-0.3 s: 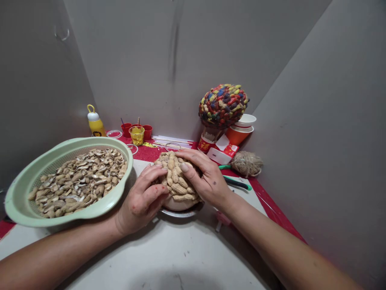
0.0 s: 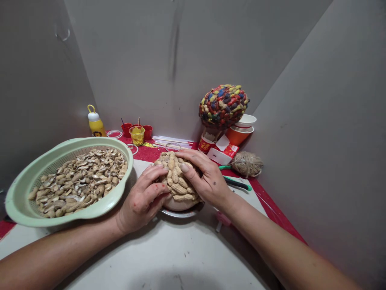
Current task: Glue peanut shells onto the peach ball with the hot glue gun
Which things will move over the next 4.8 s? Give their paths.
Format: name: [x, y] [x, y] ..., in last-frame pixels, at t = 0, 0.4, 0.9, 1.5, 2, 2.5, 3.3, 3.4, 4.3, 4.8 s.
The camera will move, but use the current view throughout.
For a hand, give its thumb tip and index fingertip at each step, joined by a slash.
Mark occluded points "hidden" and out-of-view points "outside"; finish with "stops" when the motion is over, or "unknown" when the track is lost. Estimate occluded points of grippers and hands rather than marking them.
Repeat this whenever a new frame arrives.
left hand: [165, 194]/[171, 193] [155, 183]/[159, 166] [167, 177]/[168, 156] [170, 181]/[168, 160] [171, 181]/[167, 161] [174, 186]/[167, 157] [177, 190]/[168, 157] [176, 189]/[168, 156] [179, 191]/[168, 157] [182, 197]/[168, 156]
right hand: [182, 166]/[174, 156] [182, 166]/[175, 154] [180, 202]/[172, 198] [177, 199]/[173, 200] [179, 198]/[175, 196] [213, 169]/[212, 151] [194, 155]/[186, 149] stops

